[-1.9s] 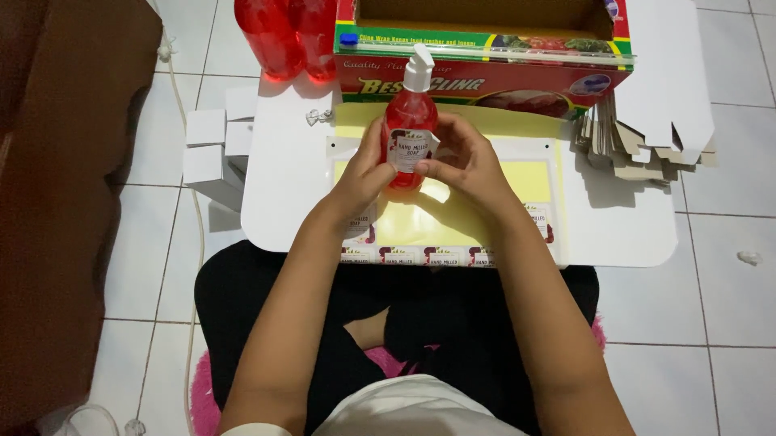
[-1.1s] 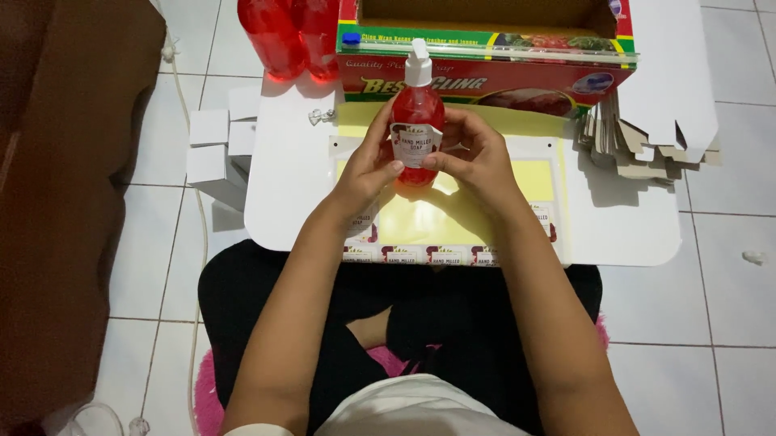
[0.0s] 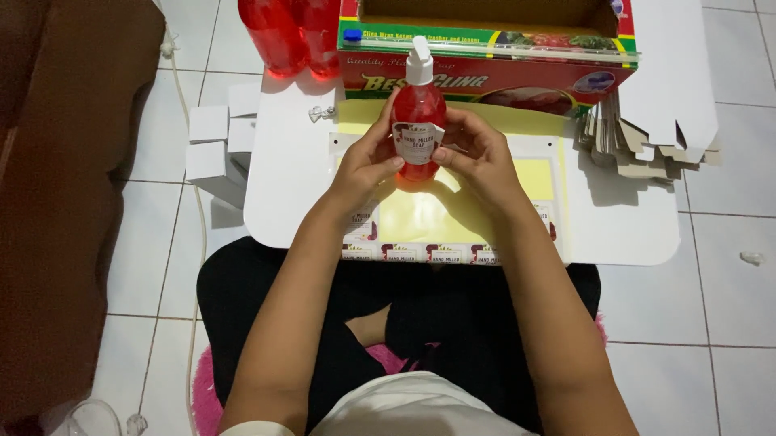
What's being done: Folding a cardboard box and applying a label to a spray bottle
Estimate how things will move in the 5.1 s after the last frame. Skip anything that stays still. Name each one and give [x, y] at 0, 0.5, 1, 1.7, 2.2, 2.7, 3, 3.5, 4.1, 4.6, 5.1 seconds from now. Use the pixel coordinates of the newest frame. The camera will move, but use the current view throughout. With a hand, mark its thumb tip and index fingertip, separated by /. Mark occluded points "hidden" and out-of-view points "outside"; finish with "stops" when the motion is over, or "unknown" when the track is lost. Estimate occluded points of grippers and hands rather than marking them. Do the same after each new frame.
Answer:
red pump bottle with white label: [417, 124] [418, 121] [419, 125] [420, 120] [420, 118] [421, 116] [418, 121] [422, 132] [422, 137] stops
left hand: [407, 160]/[403, 90] [408, 159]/[399, 87] [421, 158]/[401, 89] [415, 145]/[404, 88] [411, 146]/[399, 89] [410, 145]/[398, 89] [410, 149]/[397, 93] [413, 153]/[405, 99] [413, 149]/[408, 102] [404, 138]/[408, 105] [403, 142]/[410, 108]

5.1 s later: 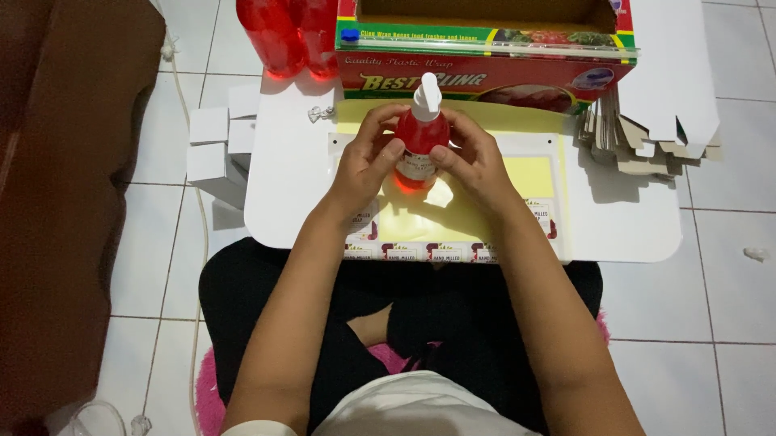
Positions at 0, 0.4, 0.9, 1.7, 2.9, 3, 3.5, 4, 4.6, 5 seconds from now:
red pump bottle with white label: [420, 142] [419, 138] [419, 137] [419, 137] [418, 135] [418, 133] [423, 127] stops
left hand: [401, 141]/[407, 107] [400, 137]/[407, 104] [400, 137]/[407, 103] [397, 137]/[410, 102] [406, 140]/[405, 99] [403, 141]/[406, 96] [402, 139]/[407, 92] [400, 136]/[408, 91] [403, 142]/[410, 92] [402, 165]/[409, 92]
right hand: [427, 149]/[424, 112] [437, 142]/[429, 110] [440, 137]/[427, 110] [428, 144]/[426, 106] [434, 145]/[429, 102] [432, 139]/[427, 102] [432, 129]/[420, 100] [429, 138]/[423, 104] [422, 138]/[423, 99] [424, 134]/[425, 95]

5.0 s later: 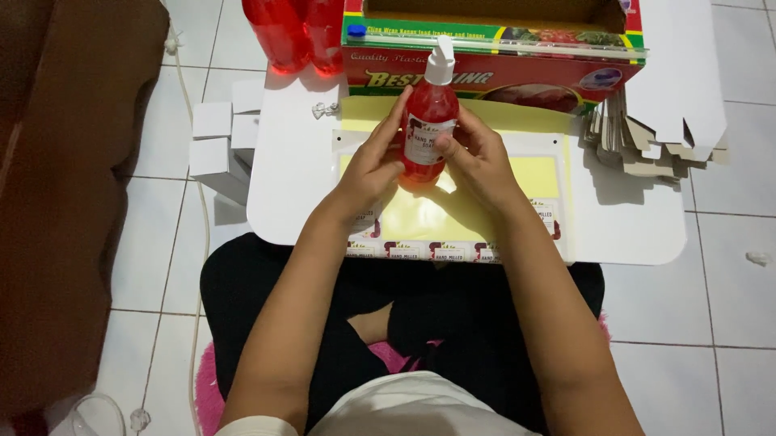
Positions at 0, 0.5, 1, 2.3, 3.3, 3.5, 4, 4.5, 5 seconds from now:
left hand: [406, 163]/[414, 90] [412, 140]/[408, 88] [412, 139]/[410, 88] [413, 143]/[411, 90] [406, 145]/[406, 85] [404, 161]/[414, 87] [416, 153]/[404, 85] [424, 149]/[403, 83] [423, 148]/[406, 86]
right hand: [428, 133]/[430, 93] [416, 161]/[436, 98] [425, 146]/[434, 96] [449, 121]/[437, 95] [437, 141]/[437, 96] [436, 159]/[438, 103] [428, 170]/[437, 102] [419, 167]/[434, 97] [418, 170]/[438, 98]

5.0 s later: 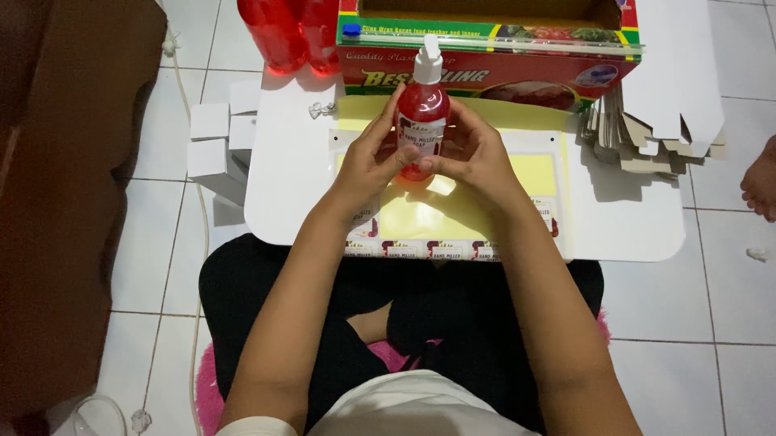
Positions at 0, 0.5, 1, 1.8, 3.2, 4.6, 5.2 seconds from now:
red pump bottle with white label: [422, 120] [424, 125] [423, 137] [421, 144] [420, 144] [421, 141] [417, 139]
left hand: [419, 146]/[401, 84] [421, 148]/[407, 86] [417, 150]/[412, 99] [426, 165]/[415, 112] [388, 168]/[416, 119] [435, 179]/[416, 112] [433, 180]/[411, 108]
right hand: [414, 168]/[434, 95] [414, 168]/[433, 99] [421, 161]/[432, 106] [416, 169]/[425, 117] [418, 173]/[421, 123] [431, 177]/[415, 126] [434, 169]/[420, 118]

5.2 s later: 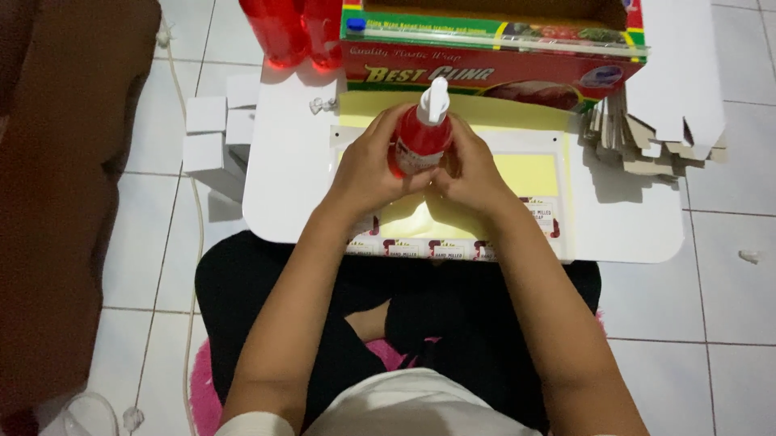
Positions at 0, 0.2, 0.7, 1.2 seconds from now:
red pump bottle with white label: [422, 136] [411, 131] [310, 107] [292, 103]
left hand: [438, 178]/[418, 104] [418, 176]/[411, 99] [337, 135]/[295, 72] [315, 134]/[268, 93]
right hand: [439, 167]/[425, 115] [432, 167]/[419, 118] [427, 158]/[420, 107] [425, 159]/[410, 125]

